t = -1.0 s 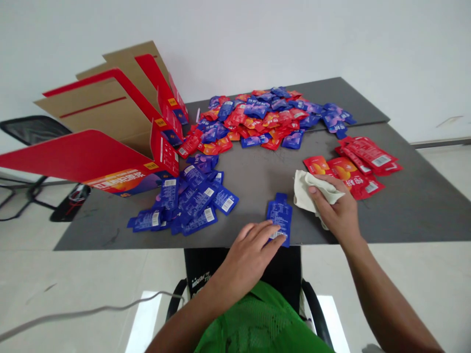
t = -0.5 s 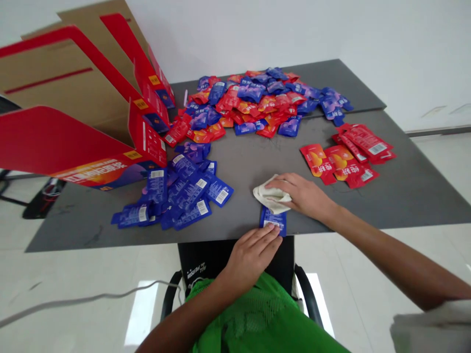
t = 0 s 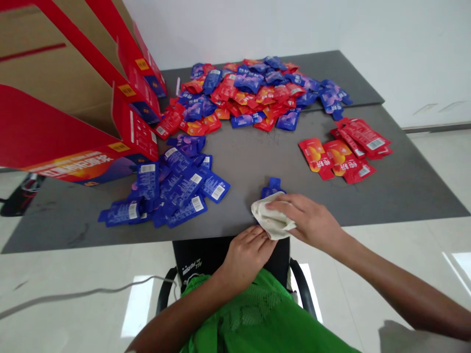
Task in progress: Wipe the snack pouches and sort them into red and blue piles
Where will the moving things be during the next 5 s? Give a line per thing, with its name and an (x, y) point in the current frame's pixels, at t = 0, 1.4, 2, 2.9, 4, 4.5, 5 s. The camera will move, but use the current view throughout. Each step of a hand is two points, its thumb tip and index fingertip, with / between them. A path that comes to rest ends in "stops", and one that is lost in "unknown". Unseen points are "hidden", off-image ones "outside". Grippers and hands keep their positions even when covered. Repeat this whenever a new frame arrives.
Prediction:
white wiping cloth: (272, 216) (273, 205) (280, 171) (287, 148) (304, 205) (276, 187) (281, 201)
blue snack pouch: (273, 201) (271, 205) (271, 208) (272, 206) (271, 204) (273, 213) (272, 205)
left hand: (273, 243)/(280, 237) (271, 241)/(278, 235) (271, 242)/(279, 235) (273, 242)/(279, 238) (285, 236)/(277, 219) (274, 230)/(275, 220) (273, 223)/(276, 220)
right hand: (282, 219)/(271, 205) (281, 209)/(269, 193) (278, 173)/(278, 160) (284, 148)/(287, 134) (301, 206)/(296, 191) (283, 197)/(271, 182) (286, 200)/(274, 187)

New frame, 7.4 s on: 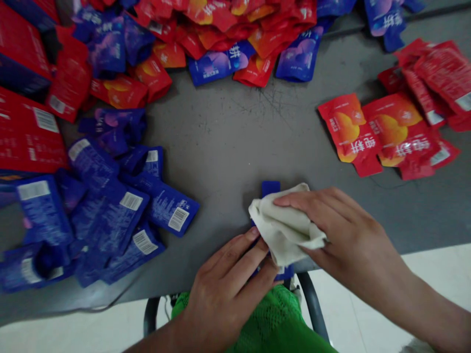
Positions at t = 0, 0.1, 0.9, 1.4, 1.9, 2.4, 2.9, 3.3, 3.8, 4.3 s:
white wiping cloth: (285, 226) (280, 201) (469, 264) (399, 244) (391, 240) (381, 239) (245, 224) (261, 197) (255, 169) (369, 232)
blue snack pouch: (273, 236) (272, 239) (271, 233) (274, 238) (247, 229) (253, 241) (252, 235) (250, 234) (250, 235) (260, 216)
left hand: (273, 275)/(280, 260) (271, 274)/(279, 256) (278, 274)/(283, 253) (282, 272)/(282, 250) (241, 249)/(230, 205) (251, 295)/(255, 268) (246, 283)/(259, 270) (245, 283)/(259, 272) (258, 293)/(259, 276) (271, 222)/(239, 179)
right hand: (297, 229)/(277, 207) (291, 207)/(274, 185) (458, 259)/outside (411, 243)/(413, 214) (418, 243)/(400, 204) (403, 232)/(389, 197) (252, 228)/(232, 213) (265, 205)/(250, 164) (264, 174)/(253, 149) (379, 229)/(378, 195)

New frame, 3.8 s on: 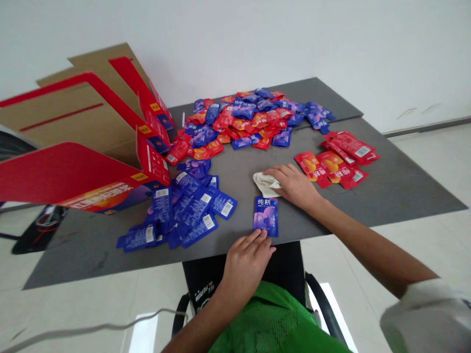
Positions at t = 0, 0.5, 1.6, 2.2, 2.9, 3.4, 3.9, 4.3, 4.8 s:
white wiping cloth: (266, 183) (327, 212) (328, 210) (326, 212) (321, 210) (320, 209) (319, 207) (324, 207) (324, 206)
blue snack pouch: (266, 216) (270, 212) (181, 183) hidden hidden hidden hidden hidden hidden
blue snack pouch: (244, 111) (244, 111) (244, 111) (244, 111) (244, 111) (249, 108) (249, 102) (281, 167) (264, 213)
left hand: (273, 248)/(273, 241) (277, 216)/(258, 190) (187, 180)/(185, 181) (278, 190)/(276, 199) (253, 120)/(249, 118) (255, 112)/(247, 107) (265, 103)/(257, 107) (278, 163)/(280, 179) (267, 218)/(257, 221)
right hand: (270, 186)/(264, 174) (326, 205)/(328, 194) (323, 204)/(326, 194) (323, 206)/(325, 195) (323, 208)/(322, 196) unknown

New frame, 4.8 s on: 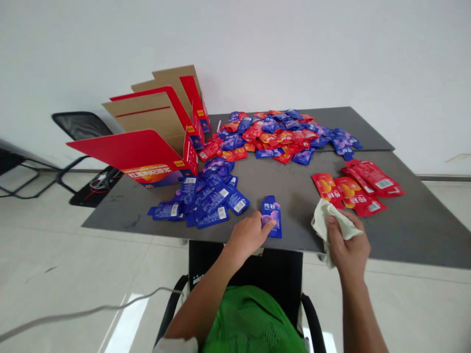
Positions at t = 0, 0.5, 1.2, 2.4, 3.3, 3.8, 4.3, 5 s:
white wiping cloth: (331, 225) (293, 213) (271, 185) (262, 183) (271, 203) (268, 193) (321, 213) (331, 229)
left hand: (274, 222)/(263, 224) (278, 254)/(282, 241) (273, 248)/(279, 242) (273, 247)/(278, 243) (272, 248)/(277, 245) (272, 248)/(278, 243) (273, 206)/(267, 199) (274, 209)/(267, 187)
right hand: (329, 219)/(337, 213) (292, 216)/(292, 202) (271, 189)/(267, 178) (264, 185)/(260, 175) (272, 207)/(265, 192) (269, 195)/(266, 185) (317, 209)/(326, 198) (328, 224)/(336, 215)

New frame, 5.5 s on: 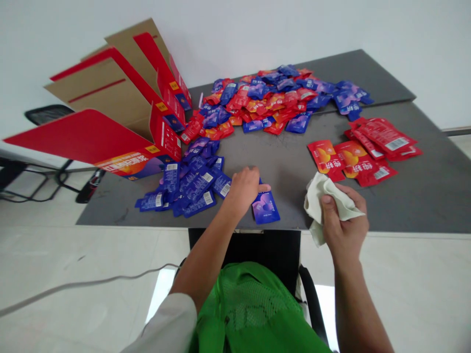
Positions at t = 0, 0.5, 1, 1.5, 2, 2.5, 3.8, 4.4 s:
white wiping cloth: (326, 203) (325, 203) (325, 203) (324, 204) (267, 208) (277, 175) (261, 205) (267, 203)
blue snack pouch: (263, 204) (265, 206) (263, 197) (276, 197) (276, 193) (273, 199) (274, 193) (274, 191)
left hand: (270, 186)/(257, 176) (275, 189)/(257, 176) (271, 176)/(264, 181) (272, 230)/(274, 216) (265, 235)/(272, 227) stops
right hand: (323, 198)/(334, 188) (323, 198)/(332, 187) (322, 198)/(331, 188) (322, 198)/(330, 187) (280, 205)/(268, 193) (282, 182)/(272, 166) (273, 204)/(258, 190) (280, 201)/(262, 187)

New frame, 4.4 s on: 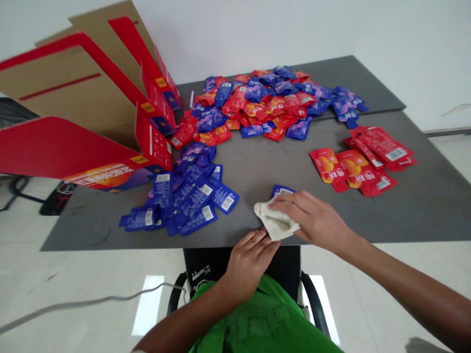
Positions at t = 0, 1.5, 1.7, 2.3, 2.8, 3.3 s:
white wiping cloth: (275, 220) (276, 225) (280, 192) (348, 223) stops
blue snack pouch: (280, 204) (282, 206) (279, 211) (284, 204) (284, 197) (237, 191)
left hand: (275, 251)/(280, 243) (274, 251)/(280, 245) (272, 250)/(281, 242) (291, 220)/(283, 198) (288, 206)/(283, 208) (234, 175)/(233, 196)
right hand: (288, 216)/(270, 202) (286, 225)/(268, 214) (287, 195)/(276, 181) (345, 221)/(352, 207) stops

